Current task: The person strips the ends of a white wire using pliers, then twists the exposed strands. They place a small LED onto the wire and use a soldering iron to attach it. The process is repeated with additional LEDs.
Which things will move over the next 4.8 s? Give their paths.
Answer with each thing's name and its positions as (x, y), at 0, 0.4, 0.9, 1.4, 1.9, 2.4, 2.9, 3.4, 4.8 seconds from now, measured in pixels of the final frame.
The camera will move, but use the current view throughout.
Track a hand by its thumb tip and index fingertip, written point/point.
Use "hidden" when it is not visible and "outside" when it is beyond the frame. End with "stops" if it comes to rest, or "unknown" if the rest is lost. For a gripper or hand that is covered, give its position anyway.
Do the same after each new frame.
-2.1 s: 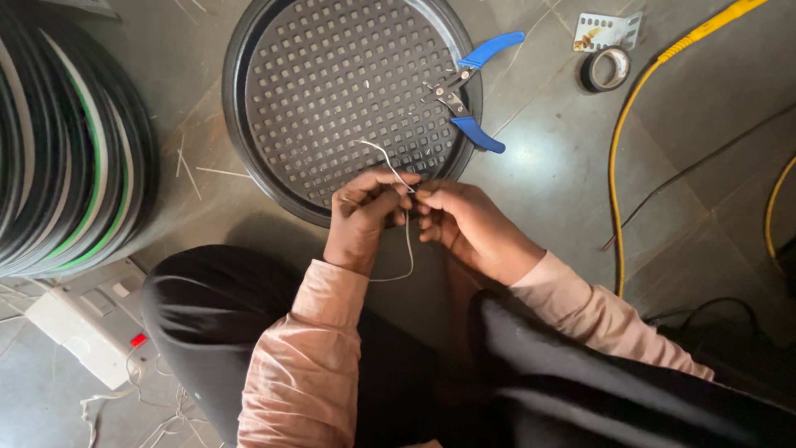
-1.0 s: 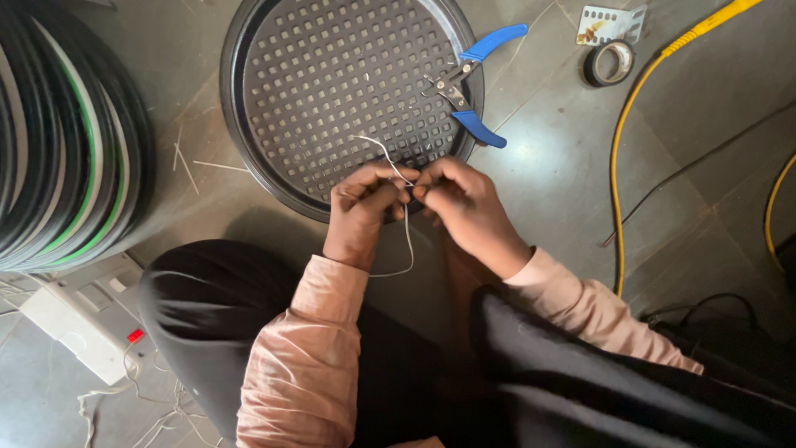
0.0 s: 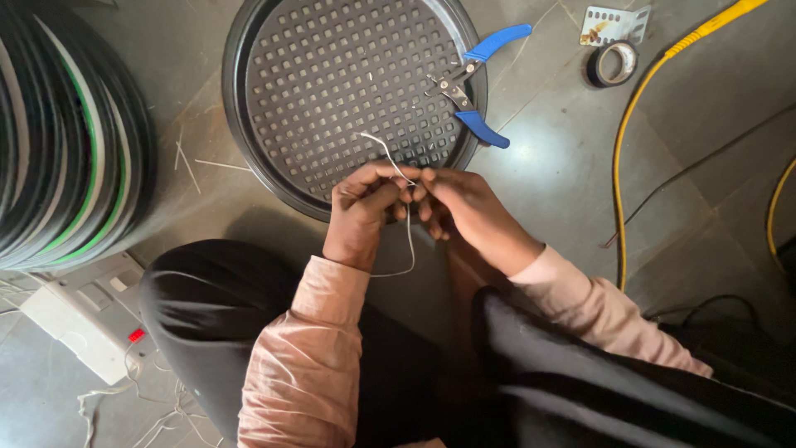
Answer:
white wire: (408, 203) (409, 200) (407, 202) (402, 192) (399, 192) (403, 190) (404, 191) (406, 194) (419, 219)
left hand: (402, 184)/(412, 173) (401, 179)/(411, 167) (408, 186)/(404, 173) (405, 183)/(403, 173) (391, 163)/(389, 160) (396, 164)/(399, 154) (395, 160)/(403, 153) (400, 167)/(405, 156) (421, 203)/(427, 202)
right hand: (427, 179)/(415, 196) (427, 188)/(427, 175) (436, 160)/(430, 154) (411, 160)/(407, 141) (418, 169)/(421, 161) (420, 165)/(425, 165) (422, 173)/(421, 171) (426, 173)/(426, 173) (462, 204)/(438, 191)

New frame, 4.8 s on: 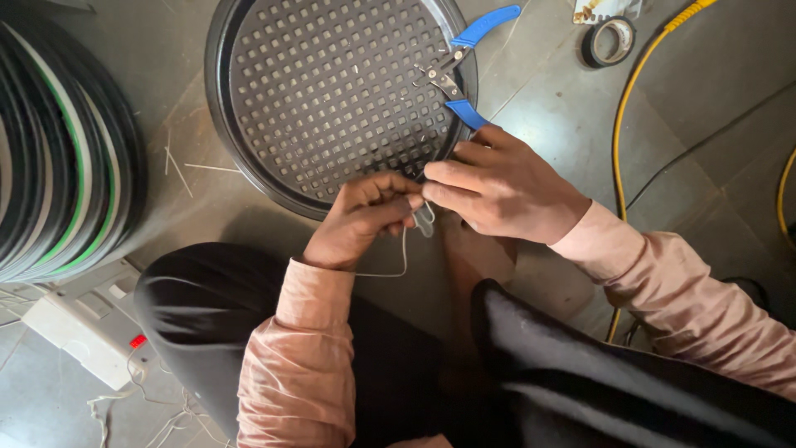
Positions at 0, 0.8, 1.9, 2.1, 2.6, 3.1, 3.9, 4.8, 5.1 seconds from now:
white wire: (412, 218) (419, 180) (415, 176) (412, 175) (412, 177) (400, 182) (405, 182) (405, 184) (405, 176)
left hand: (414, 202)/(420, 200) (407, 183)/(415, 169) (401, 179)/(408, 168) (399, 181)/(406, 167) (396, 180)/(404, 167) (386, 172)/(388, 160) (384, 177)/(389, 165) (392, 169)/(396, 159) (393, 167)/(398, 158)
right hand: (454, 201)/(429, 189) (441, 180)/(432, 187) (429, 191)/(434, 166) (431, 188)/(430, 174) (434, 171)/(422, 179) (494, 234)/(497, 226) (488, 268)/(471, 242) (480, 265)/(464, 238) (485, 264)/(475, 245)

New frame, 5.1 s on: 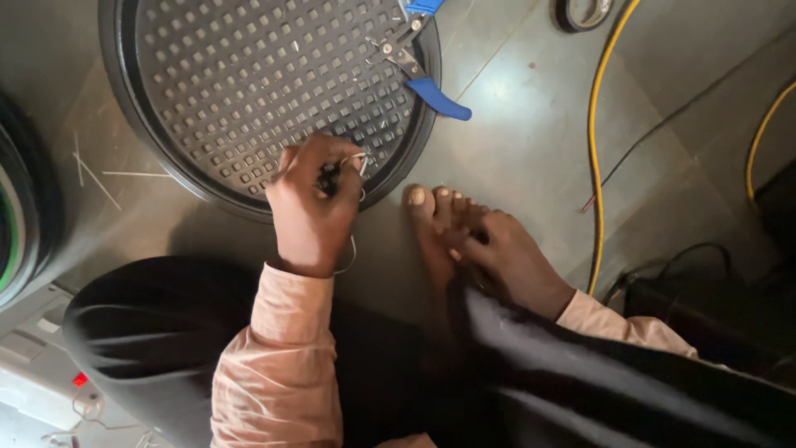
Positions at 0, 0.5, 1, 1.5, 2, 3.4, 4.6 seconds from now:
white wire: (361, 171) (370, 166) (383, 180) (384, 185) (393, 183) (378, 177) (366, 162)
left hand: (346, 161)/(351, 151) (364, 171)/(369, 162) (377, 181)/(381, 175) (389, 189)/(388, 181) (383, 186)/(385, 179) (374, 182)/(380, 169) (358, 166)/(364, 152)
right hand: (457, 258)/(445, 239) (454, 215)/(447, 197) (417, 195)/(418, 177) (415, 209)/(411, 189) (420, 183)/(409, 195) (407, 182)/(398, 185) (390, 177)/(387, 154)

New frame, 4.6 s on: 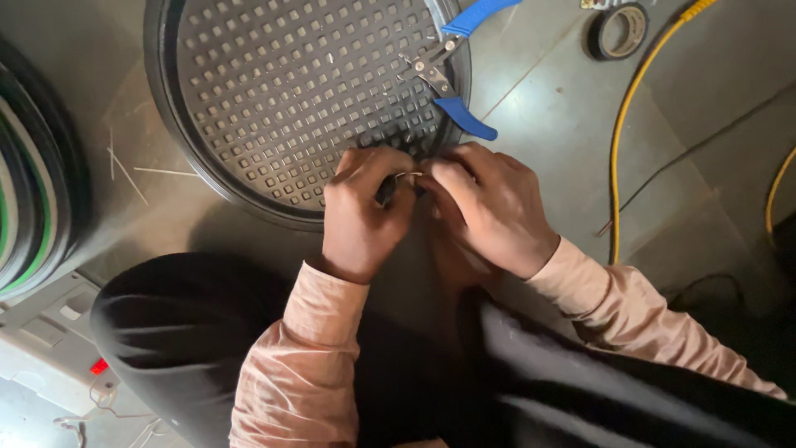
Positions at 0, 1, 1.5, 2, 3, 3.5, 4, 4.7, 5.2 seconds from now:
white wire: (409, 175) (386, 113) (384, 111) (373, 107) (366, 80) (368, 83) (365, 101) (375, 133) (375, 139)
perforated metal bracket with flux: (603, 4) (603, 4) (603, 4) (603, 4) (603, 4) outside (423, 59) (409, 97) (412, 98)
left hand: (401, 178)/(409, 166) (396, 91)/(393, 82) (391, 91)/(386, 83) (386, 91)/(382, 82) (369, 50)/(373, 41) (367, 59)/(371, 56) (370, 78)/(373, 77) (376, 99)/(374, 92) (370, 93)/(370, 90)
right hand: (430, 190)/(432, 169) (414, 67)/(432, 66) (410, 88)/(405, 69) (400, 69)/(401, 55) outside outside (433, 42)/(450, 21) (425, 95)/(418, 74) (425, 94)/(420, 75)

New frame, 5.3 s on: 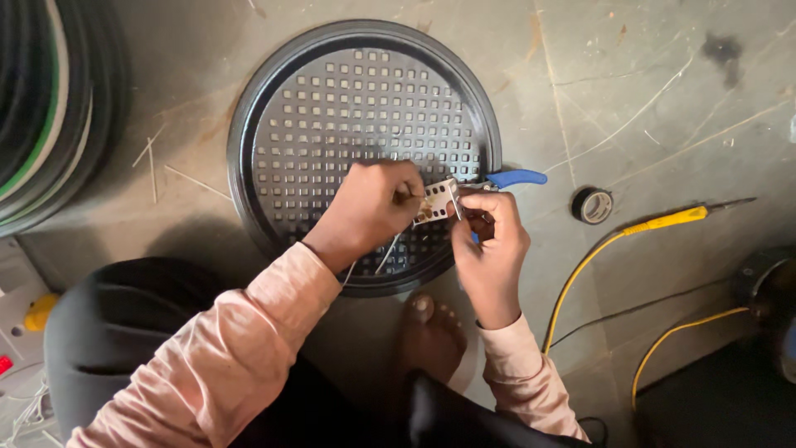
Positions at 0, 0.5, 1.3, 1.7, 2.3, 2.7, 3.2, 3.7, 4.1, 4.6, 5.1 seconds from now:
white wire: (398, 235) (417, 218) (406, 229) (396, 236) stops
perforated metal bracket with flux: (438, 202) (456, 195) (470, 185) (463, 190) (455, 196) (453, 195) (468, 188) (463, 189) (471, 181) (479, 180) (469, 187)
left hand: (417, 196)/(417, 193) (420, 195)/(415, 188) (428, 232)/(429, 210) (424, 204)/(412, 196) (413, 192)/(420, 191) (420, 191)/(414, 192) (426, 199)/(423, 200) (423, 196)/(417, 199) (428, 197)/(428, 201) (428, 194)/(424, 198) (427, 198)/(423, 195)
right hand: (459, 216)/(467, 203) (474, 206)/(488, 201) (485, 191)/(505, 188) (479, 198)/(499, 193) (470, 205)/(488, 199) (471, 206)/(490, 198) (485, 195)/(502, 193) (478, 197)/(500, 194) (487, 190)/(508, 188) (494, 186)/(513, 182) (484, 195)/(501, 186)

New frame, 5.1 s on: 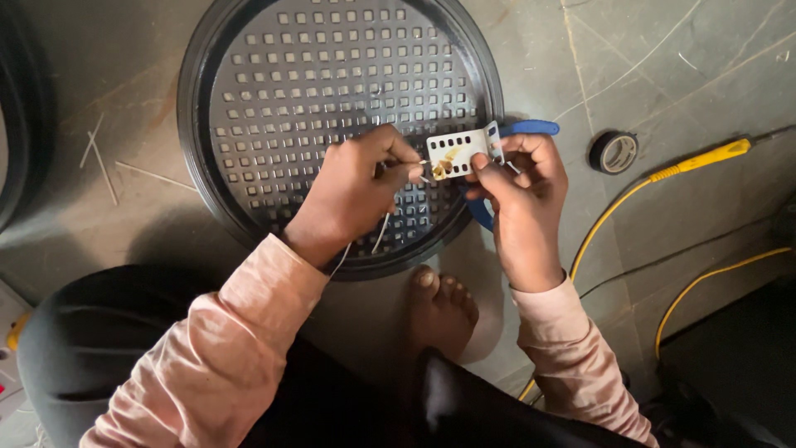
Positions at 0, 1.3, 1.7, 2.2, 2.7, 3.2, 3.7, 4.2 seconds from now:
white wire: (388, 214) (365, 176) (363, 202) (375, 194) (388, 197) (386, 195) stops
perforated metal bracket with flux: (463, 152) (559, 53) stops
small LED bulb: hidden outside outside (401, 122) (404, 116) (400, 118) (409, 114) (413, 112)
left hand: (415, 170)/(410, 167) (361, 139)/(366, 141) (353, 155)/(357, 158) (384, 145)/(375, 146) (386, 149)/(387, 145) (382, 145)/(382, 144) (385, 143)/(378, 143) (381, 145)/(374, 144)
right hand: (481, 159)/(500, 147) outside outside (428, 145)/(410, 112) (442, 136)/(417, 116) (442, 135)/(410, 105) (451, 129)/(414, 102) (451, 113)/(422, 95)

